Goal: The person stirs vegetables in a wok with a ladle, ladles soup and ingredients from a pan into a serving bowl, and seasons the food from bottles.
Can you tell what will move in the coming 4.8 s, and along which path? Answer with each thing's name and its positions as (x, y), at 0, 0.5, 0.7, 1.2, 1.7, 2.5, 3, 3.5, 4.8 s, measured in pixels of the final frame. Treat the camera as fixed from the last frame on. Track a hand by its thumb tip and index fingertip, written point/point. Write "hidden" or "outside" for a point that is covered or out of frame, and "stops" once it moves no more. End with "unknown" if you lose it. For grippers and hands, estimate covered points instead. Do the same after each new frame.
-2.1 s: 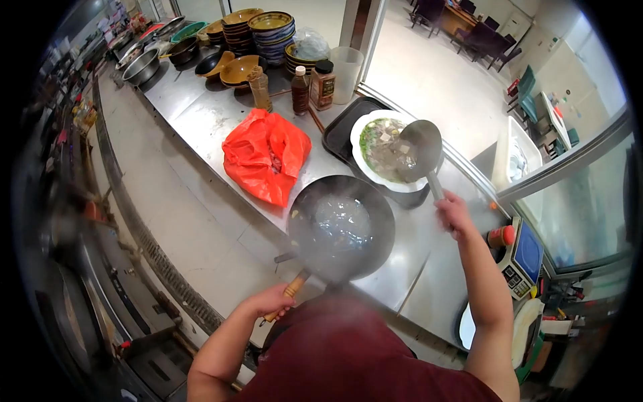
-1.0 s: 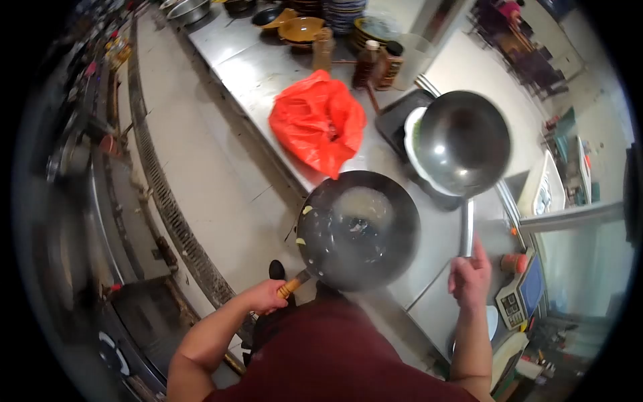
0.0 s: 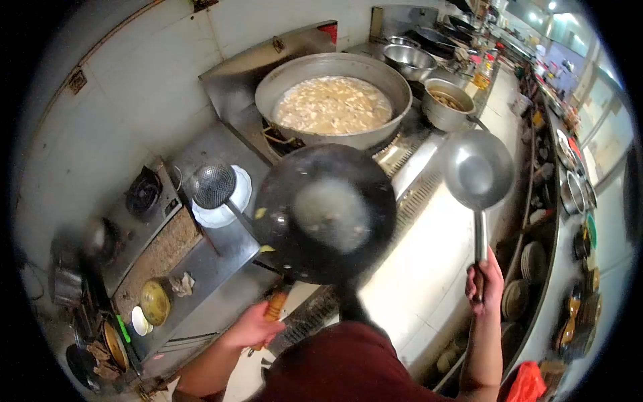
black wok with wooden handle: (325, 213) (178, 180) (157, 187) (148, 174) (141, 174) (130, 174) hidden hidden hidden
large steel ladle: (477, 170) (359, 89) (352, 87) (342, 81) (316, 76) (313, 94) (479, 218) hidden hidden
left hand: (283, 326)/(279, 318) (198, 268)/(197, 267) (182, 261)/(179, 264) (163, 235)/(163, 238) (153, 224)/(152, 228) (140, 212)/(136, 218) (156, 193)/(157, 200) (334, 235)/(333, 230) (462, 346)/(461, 344)
right hand: (483, 263)/(483, 243) (368, 111)/(368, 111) (357, 104)/(358, 106) (350, 93)/(350, 93) (335, 86)/(340, 88) (356, 125)/(350, 129) (470, 307)/(467, 288) unknown

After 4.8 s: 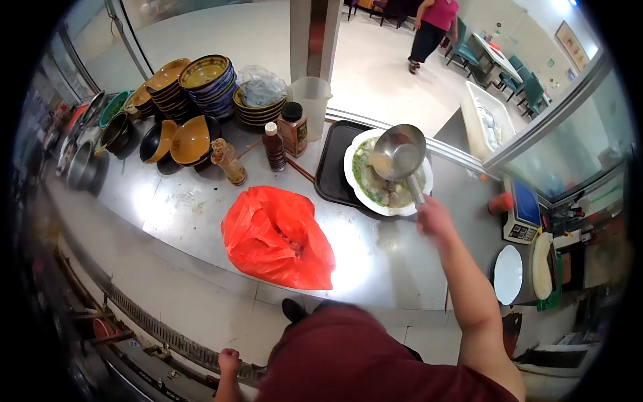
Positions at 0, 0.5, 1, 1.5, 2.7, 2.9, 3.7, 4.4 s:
large steel ladle: (398, 153) (429, 141) (438, 173) (416, 167) (152, 310) (156, 321) (157, 280) (159, 302)
brown sauce bottle with white cap: (274, 148) (274, 148) (274, 148) (274, 148) (272, 143) (274, 142) (431, 168) (432, 133)
left hand: (236, 353)/(235, 352) (245, 350)/(244, 349) (241, 333)/(241, 335) (239, 344)/(238, 344) (206, 352)/(204, 348) (209, 355)/(212, 350) (203, 326)/(202, 321) (206, 340)/(207, 336)
right hand: (419, 206)/(416, 200) (439, 192)/(437, 182) (454, 237)/(455, 220) (439, 247)/(446, 222) (265, 156)/(284, 130) (264, 152)/(279, 136) (419, 174)/(420, 172) (414, 141)/(418, 135)

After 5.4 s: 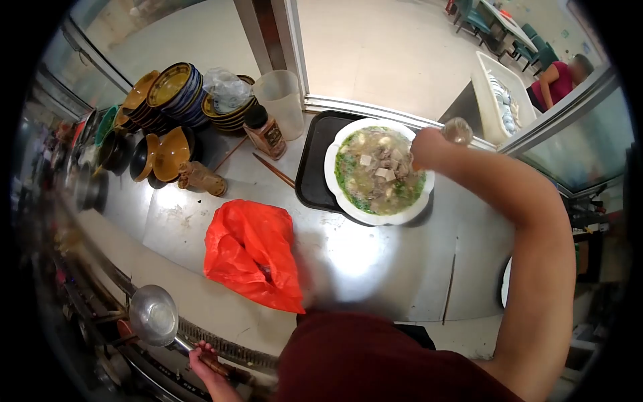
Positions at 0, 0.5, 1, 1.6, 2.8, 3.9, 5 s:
large steel ladle: (154, 316) (156, 297) (160, 295) (135, 245) (387, 189) (283, 213) outside
brown sauce bottle with white cap: (440, 140) (438, 147) (313, 171) (250, 165) (250, 165) (250, 165) hidden
left hand: (196, 348)/(197, 345) (201, 340)/(200, 335) (200, 337)/(200, 332) (210, 321)/(201, 306) (241, 347)/(241, 354) (254, 380)/(254, 383) outside
right hand: (421, 164)/(428, 156) (436, 165)/(433, 154) (311, 189)/(312, 160) (271, 212)/(277, 190) (433, 267)/(437, 244) (389, 321)/(378, 287) outside

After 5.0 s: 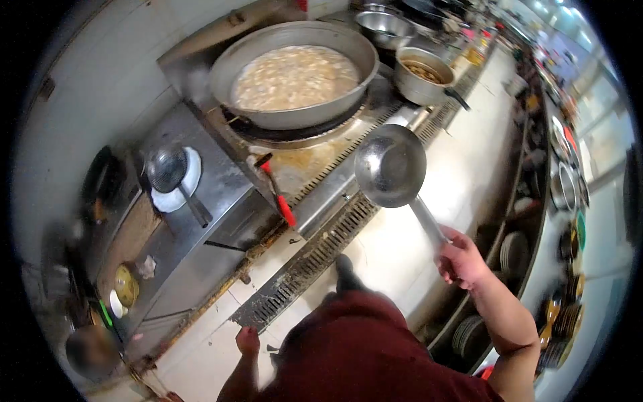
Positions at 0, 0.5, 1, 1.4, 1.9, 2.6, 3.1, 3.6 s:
large steel ladle: (390, 166) (302, 143) (195, 149) (163, 169) stops
left hand: (253, 328)/(251, 332) (256, 310)/(257, 317) (207, 315)/(209, 316) (198, 326)/(199, 332) (210, 307)/(209, 310) (368, 220)/(365, 223) (487, 134)/(479, 138) (427, 217)/(421, 225)
right hand: (438, 247)/(435, 228) (367, 187)/(359, 159) (228, 196)/(234, 184) (189, 194)/(192, 194) (276, 257)/(275, 249) (447, 257)/(447, 258) (488, 224)/(485, 226) (500, 159)/(501, 160)

